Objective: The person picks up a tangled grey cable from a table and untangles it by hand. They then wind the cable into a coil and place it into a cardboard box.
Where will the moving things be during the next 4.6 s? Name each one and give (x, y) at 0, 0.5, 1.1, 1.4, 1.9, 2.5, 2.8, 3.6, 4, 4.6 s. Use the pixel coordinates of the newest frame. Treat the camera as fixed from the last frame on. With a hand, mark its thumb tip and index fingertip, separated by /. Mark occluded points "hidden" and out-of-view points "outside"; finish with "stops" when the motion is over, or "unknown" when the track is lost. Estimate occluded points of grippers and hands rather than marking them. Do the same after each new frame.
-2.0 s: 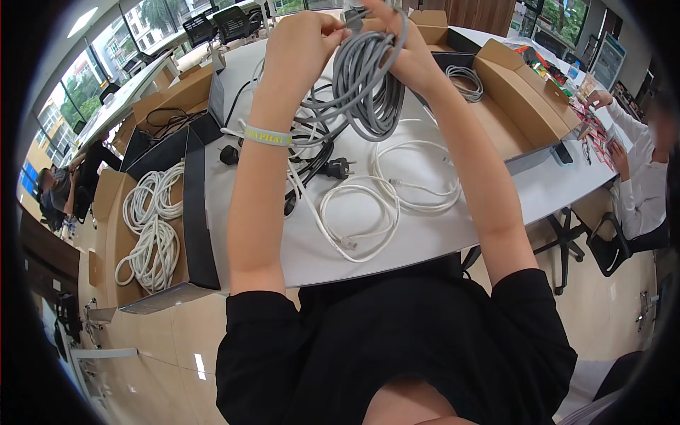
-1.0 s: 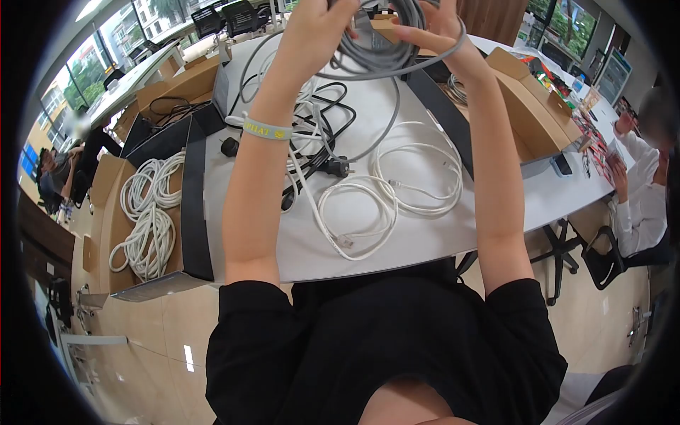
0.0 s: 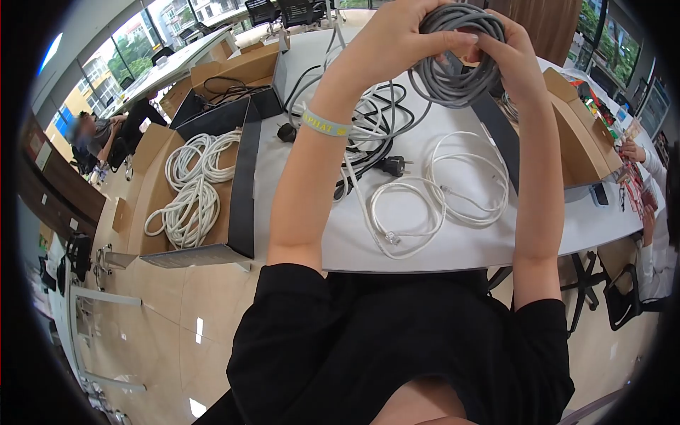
long grey cable coil: (457, 55) (492, 46) (469, 78) (454, 79) (437, 80) (457, 58) (464, 68) (500, 36) (486, 34) (480, 16)
left hand: (479, 37)/(465, 27) (374, 59)/(361, 59) (453, 30)/(440, 28) (476, 74)/(469, 17) (436, 54)/(428, 32) (449, 25)/outside (457, 41)/(459, 3) outside outside outside/(467, 3)
right hand: (468, 34)/(461, 25) (509, 16)/(509, 16) (465, 48)/(470, 40) (444, 54)/(442, 29) (452, 73)/(444, 40) (454, 33)/(450, 8) (468, 34)/outside (523, 12)/outside (518, 21)/outside (505, 18)/(493, 1)

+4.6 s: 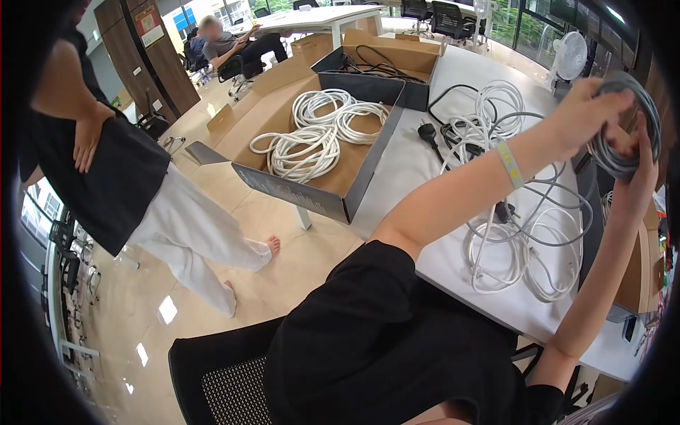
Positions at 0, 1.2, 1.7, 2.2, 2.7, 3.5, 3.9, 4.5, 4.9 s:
long grey cable coil: (625, 125) (625, 105) (619, 102) (633, 119) (615, 94) (587, 78) (593, 145) (588, 217) (585, 137)
left hand: (624, 100)/(623, 115) (624, 112)/(625, 122) (615, 105)/(616, 110) (621, 159)/(604, 91) (613, 131)/(610, 82) (570, 100)/(565, 84) (585, 195)/(577, 176) (564, 253)/(565, 240) (584, 188)/(585, 176)
right hand: (638, 134)/(635, 115) (650, 139)/(638, 135) (620, 136)/(607, 119) unknown

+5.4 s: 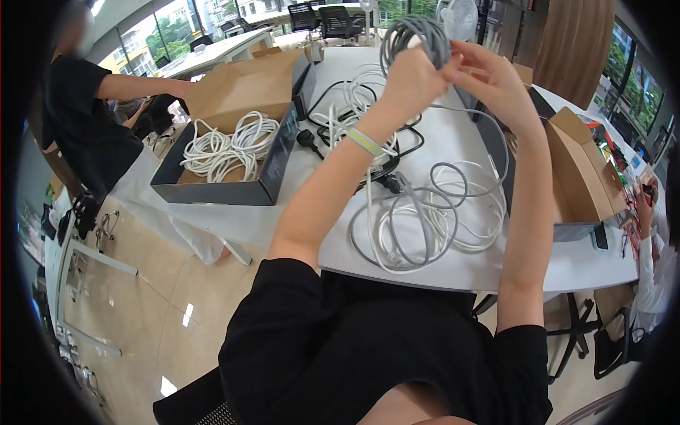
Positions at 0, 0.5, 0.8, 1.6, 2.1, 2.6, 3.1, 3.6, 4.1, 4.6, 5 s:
long grey cable coil: (414, 45) (384, 39) (442, 67) (449, 69) (364, 36) (406, 50) (434, 77) (460, 81) (470, 87) (455, 71) (440, 66)
left hand: (456, 65)/(445, 61) outside/(359, 7) (457, 67)/(454, 89) (471, 77)/(468, 92) outside/(343, 1) outside (384, 50)/(405, 55) (440, 56)/(452, 65) (460, 75)/(462, 68) (445, 38)/(440, 36) (424, 26)/(416, 38)
right hand: (451, 75)/(452, 45) (458, 109)/(453, 115) (487, 61)/(467, 64) (496, 37)/(475, 42) (387, 101)/(379, 93) (458, 40)/(442, 40) (509, 38)/(451, 24) (485, 71)/(465, 34) (494, 79)/(475, 29) (521, 27)/(482, 20) (459, 58)/(447, 48)

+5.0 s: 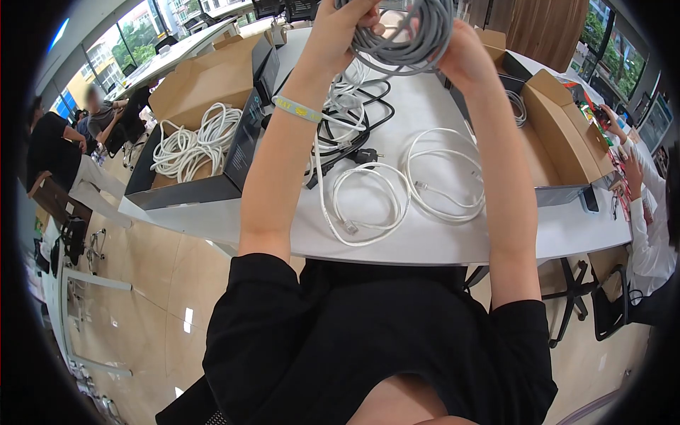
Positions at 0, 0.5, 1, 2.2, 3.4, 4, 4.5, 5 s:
long grey cable coil: (399, 30) (299, 12) (174, 34) (381, 47) (311, 24) (337, 4) (270, 13) (272, 37)
left hand: outside/(369, 2) outside (178, 5)/(189, 6) (374, 15)/outside (284, 6)/outside outside outside outside
right hand: (420, 20)/(407, 11) (478, 12)/(468, 9) (460, 38)/(457, 27) (440, 33)/outside unknown

